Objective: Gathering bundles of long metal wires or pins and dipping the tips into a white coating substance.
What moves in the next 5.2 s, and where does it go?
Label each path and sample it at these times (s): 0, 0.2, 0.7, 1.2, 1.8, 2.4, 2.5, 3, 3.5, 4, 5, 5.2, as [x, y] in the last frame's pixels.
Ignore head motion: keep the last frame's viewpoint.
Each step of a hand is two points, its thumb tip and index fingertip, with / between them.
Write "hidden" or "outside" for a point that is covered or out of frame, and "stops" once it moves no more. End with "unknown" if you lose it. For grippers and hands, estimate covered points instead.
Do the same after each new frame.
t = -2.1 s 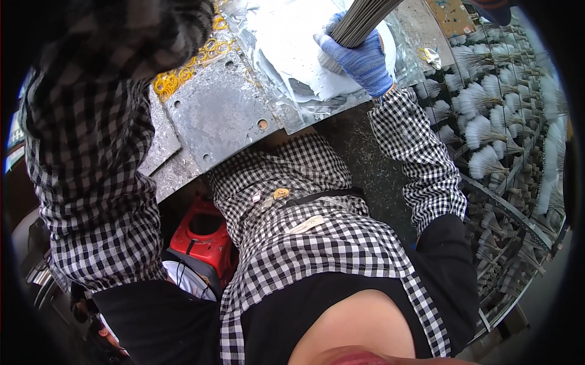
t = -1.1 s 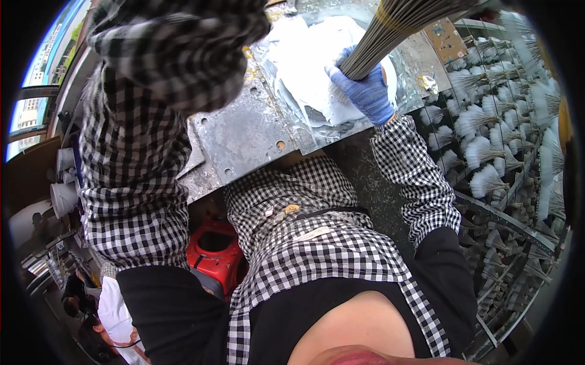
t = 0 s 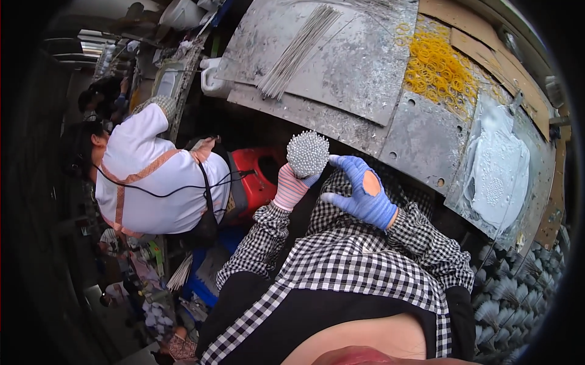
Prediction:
large rubber-banded bundle of metal wires: [308, 155] [311, 166] [309, 172] [295, 147] [383, 122] [395, 131] [396, 129] [402, 113] [441, 101] [487, 118] [520, 219] [520, 217]
left hand: [320, 173]/[317, 160] [320, 181]/[318, 162] [320, 185]/[319, 169] [303, 149]/[305, 133] [381, 109]/[396, 118] [405, 127]/[414, 129] [404, 129]/[412, 128] [416, 148]/[416, 109] [446, 144]/[460, 89] [494, 149]/[506, 97] [516, 194]/[523, 198] [516, 192]/[522, 197]
right hand: [325, 197]/[334, 156] [311, 198]/[319, 154] [312, 192]/[315, 158] [315, 171]/[323, 155] [385, 129]/[374, 141] [405, 157]/[405, 156] [409, 158]/[406, 153] [417, 171]/[421, 148] [449, 164]/[451, 154] [479, 158]/[484, 146] [492, 172]/[499, 168] [486, 172]/[493, 167]

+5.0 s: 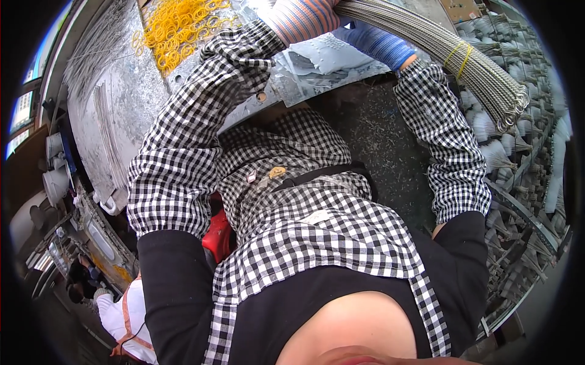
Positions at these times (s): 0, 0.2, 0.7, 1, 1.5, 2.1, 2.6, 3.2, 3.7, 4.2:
large rubber-banded bundle of metal wires: [402, 26] [400, 25] [341, 2] [299, 1] [292, 6] outside [416, 5] [409, 8] outside [77, 151]
left hand: [363, 10]/[376, 3] [361, 8]/[373, 3] outside outside outside outside outside [362, 3]/outside outside [81, 177]/[94, 144]
right hand: [339, 22]/[342, 10] [338, 28]/[340, 16] [333, 20]/[334, 12] outside [302, 6]/[315, 1] [327, 18]/[329, 5] [332, 16]/outside [341, 14]/[336, 3] [311, 25]/[318, 18] unknown

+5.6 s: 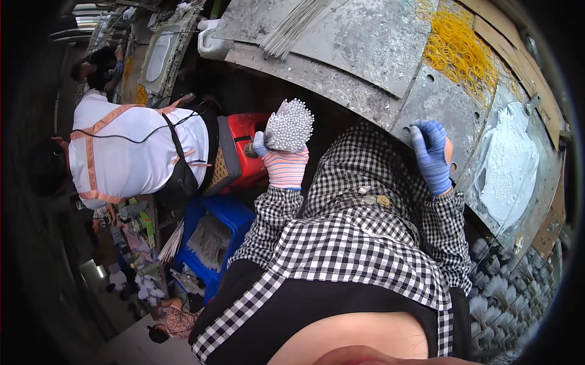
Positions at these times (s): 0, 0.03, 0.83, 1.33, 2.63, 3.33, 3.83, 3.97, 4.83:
large rubber-banded bundle of metal wires: [285, 130] [286, 129] [257, 124] [279, 126] [288, 91] [293, 84] [299, 81] [298, 76] [337, 60]
left hand: [258, 130]/[271, 120] [258, 130]/[272, 118] [244, 117]/[257, 107] [287, 125]/[282, 106] [323, 130]/[273, 64] [338, 122]/[267, 62] [333, 123]/[277, 56] [337, 121]/[281, 53] [371, 104]/[311, 24]
right hand: [412, 129]/[412, 127] [411, 129]/[412, 127] [289, 122]/[304, 111] [297, 151]/[305, 128] [342, 148]/[342, 127] [359, 135]/[355, 121] [366, 133]/[356, 119] [363, 140]/[361, 124] [386, 135]/[383, 115]

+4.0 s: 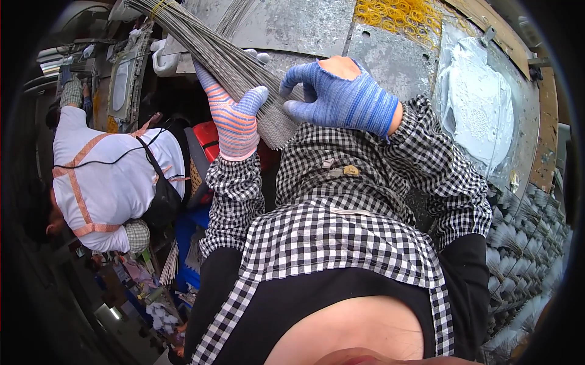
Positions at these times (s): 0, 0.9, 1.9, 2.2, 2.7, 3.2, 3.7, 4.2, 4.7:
large rubber-banded bundle of metal wires: [222, 64] [248, 38] [495, 69] [533, 140] [518, 139] [521, 141] [529, 118] hidden hidden
left hand: [267, 93]/[206, 49] [292, 67]/[221, 15] [516, 87]/[528, 54] [517, 123]/[539, 130] [508, 126]/[528, 136] [511, 131]/[530, 139] [509, 116]/[528, 110] unknown
right hand: [299, 105]/[295, 92] [315, 92]/[311, 76] [480, 104]/[483, 94] [479, 109]/[481, 104] [463, 105]/[467, 99] [466, 106]/[469, 100] [471, 107]/[476, 100] unknown

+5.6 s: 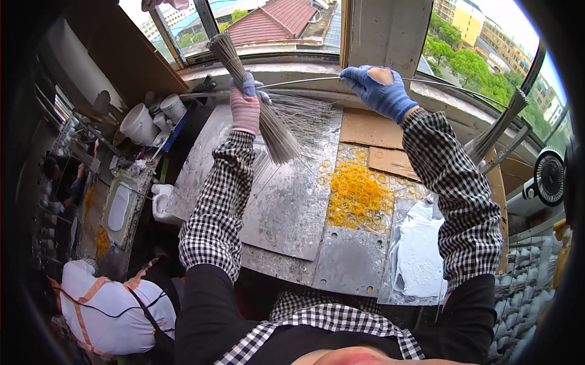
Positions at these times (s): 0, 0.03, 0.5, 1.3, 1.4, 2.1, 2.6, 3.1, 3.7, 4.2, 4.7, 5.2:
large rubber-banded bundle of metal wires: [254, 100] [254, 98] [251, 92] [323, 88] [358, 87] [456, 115] [447, 151] [453, 138] stops
left hand: [247, 76]/[246, 72] [247, 75]/[246, 72] [261, 80]/[240, 67] [337, 82]/[313, 56] [372, 82]/[351, 53] [472, 105]/[466, 73] [476, 110]/[472, 73] [465, 126]/[466, 91] [346, 242]/[362, 227] [405, 228]/[420, 217] [504, 146]/[491, 134] [492, 118]/[486, 107]
right hand: [341, 77]/[342, 73] [342, 79]/[342, 75] [346, 81]/[345, 75] [378, 107]/[376, 95] [398, 166]/[399, 154] [461, 302]/[472, 293] [446, 317]/[456, 302] [410, 314]/[411, 296] [395, 311]/[390, 302] [484, 188]/[484, 187] [481, 156]/[482, 155] [479, 153]/[480, 154]

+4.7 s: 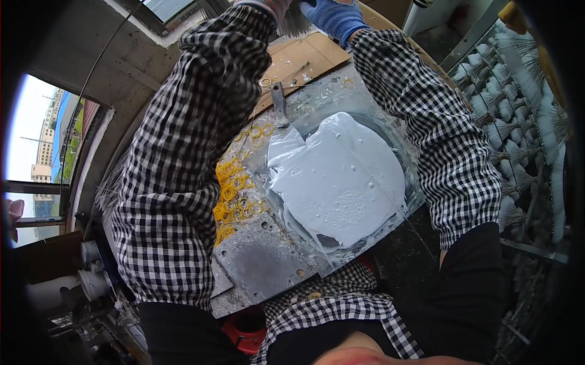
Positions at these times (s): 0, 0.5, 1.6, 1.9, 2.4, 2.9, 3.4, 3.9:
single thin metal wire: [381, 190] [381, 190] [381, 190] [381, 190] [357, 202] [185, 256] [162, 284] [162, 284]
small bunch of loose metal wires: [154, 270] [154, 270] [154, 270] [154, 270] [154, 270] [154, 270] [158, 260] [156, 249]
left hand: outside outside outside outside [300, 151]/[301, 104] [175, 296]/[169, 282] [165, 270]/[146, 265] [155, 258]/[151, 249]
right hand: [301, 3]/[305, 0] [296, 3]/[302, 1] [327, 9]/[329, 7] [380, 47]/[381, 42] [341, 185]/[336, 186] [255, 298]/[264, 297] [222, 279]/[227, 273] [138, 174]/[136, 157]

